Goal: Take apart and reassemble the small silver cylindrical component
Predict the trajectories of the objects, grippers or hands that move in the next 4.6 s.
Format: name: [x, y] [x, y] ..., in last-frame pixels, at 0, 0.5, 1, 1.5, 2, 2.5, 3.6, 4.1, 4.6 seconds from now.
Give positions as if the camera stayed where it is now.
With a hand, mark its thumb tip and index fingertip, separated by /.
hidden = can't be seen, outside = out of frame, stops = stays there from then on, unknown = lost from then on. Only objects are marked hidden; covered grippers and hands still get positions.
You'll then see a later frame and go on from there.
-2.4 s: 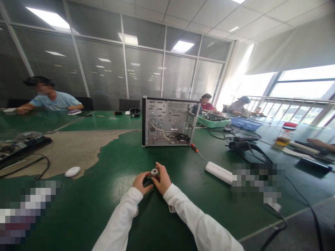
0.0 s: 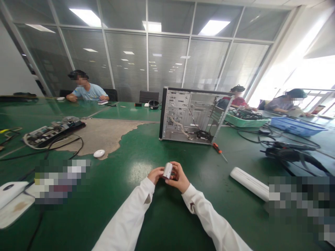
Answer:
small silver cylinder: [167, 170] [166, 176] [167, 176] [167, 177] [163, 179] [164, 176] [165, 170] [160, 170] [163, 175]
left hand: [165, 171]/[169, 170] [170, 175]/[172, 173] unknown
right hand: [167, 182]/[171, 165] [165, 187]/[169, 167] [165, 190]/[168, 168] [167, 189]/[168, 169] [163, 192]/[166, 170] [165, 184]/[165, 171] [172, 172]/[171, 166] [170, 173]/[170, 168] [169, 176]/[166, 173]

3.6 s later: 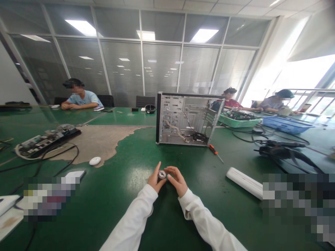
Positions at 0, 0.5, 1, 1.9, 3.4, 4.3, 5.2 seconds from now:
small silver cylinder: [162, 175] [157, 175] [160, 180] [157, 174] [181, 192] [272, 201] [272, 201]
tiny dark metal insert: hidden hidden [164, 178] [173, 176] [173, 175] [173, 175] [240, 194]
left hand: [166, 180]/[160, 163] [162, 181]/[158, 172] [165, 185]/[164, 176] [159, 182]/[157, 170] [159, 181]/[160, 171] [157, 178]/[158, 170] [158, 178]/[159, 170]
right hand: [169, 176]/[167, 170] [167, 177]/[167, 172] [166, 181]/[163, 177] [175, 173]/[177, 170] [181, 197]/[177, 184] [257, 213]/[258, 201] [243, 196]/[241, 194]

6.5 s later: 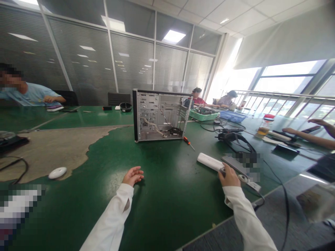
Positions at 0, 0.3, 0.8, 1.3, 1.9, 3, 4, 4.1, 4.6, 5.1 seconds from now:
small silver cylinder: [222, 172] [182, 167] [144, 171] [144, 172] [145, 173] [140, 173] [140, 174] [141, 174] [150, 178] [150, 173]
left hand: [140, 176]/[140, 168] [140, 177]/[140, 168] [139, 181]/[141, 170] [144, 183]/[144, 173] [147, 184]/[144, 173] [138, 175]/[135, 170] [143, 177]/[142, 170] [145, 178]/[143, 170] [152, 182]/[153, 173] [151, 181]/[156, 177]
right hand: [219, 171]/[221, 163] [182, 172]/[180, 161] [146, 177]/[145, 163] [148, 177]/[144, 169] [147, 175]/[148, 166] [152, 169]/[150, 170] [151, 170]/[146, 178] [151, 170]/[147, 177] [152, 169]/[147, 173] [153, 169]/[150, 166]

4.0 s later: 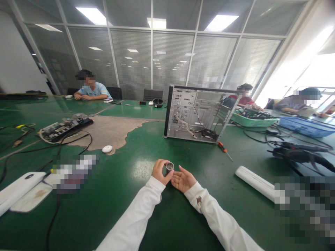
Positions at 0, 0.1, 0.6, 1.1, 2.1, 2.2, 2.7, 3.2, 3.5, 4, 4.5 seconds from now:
small silver cylinder: [170, 167] [171, 168] [178, 175] [179, 169] [177, 169] [176, 169] [171, 170] [171, 172] [170, 170] [173, 171] [171, 175]
left hand: [171, 171]/[170, 164] [172, 172]/[172, 164] [179, 179]/[181, 170] [179, 177]/[184, 175] [176, 178]/[175, 169] [175, 178]/[174, 169] [173, 177]/[172, 168] [170, 173]/[172, 168] [168, 170]/[171, 167] [170, 173]/[173, 167] [174, 181]/[173, 172]
right hand: [178, 167]/[173, 172] [178, 167]/[174, 172] [179, 166]/[174, 168] [181, 166]/[178, 162] [176, 175]/[177, 166] [175, 175]/[176, 167] [175, 177]/[174, 165] [173, 179]/[175, 164] [173, 179]/[176, 163] [175, 177]/[177, 163] [177, 173]/[174, 170]

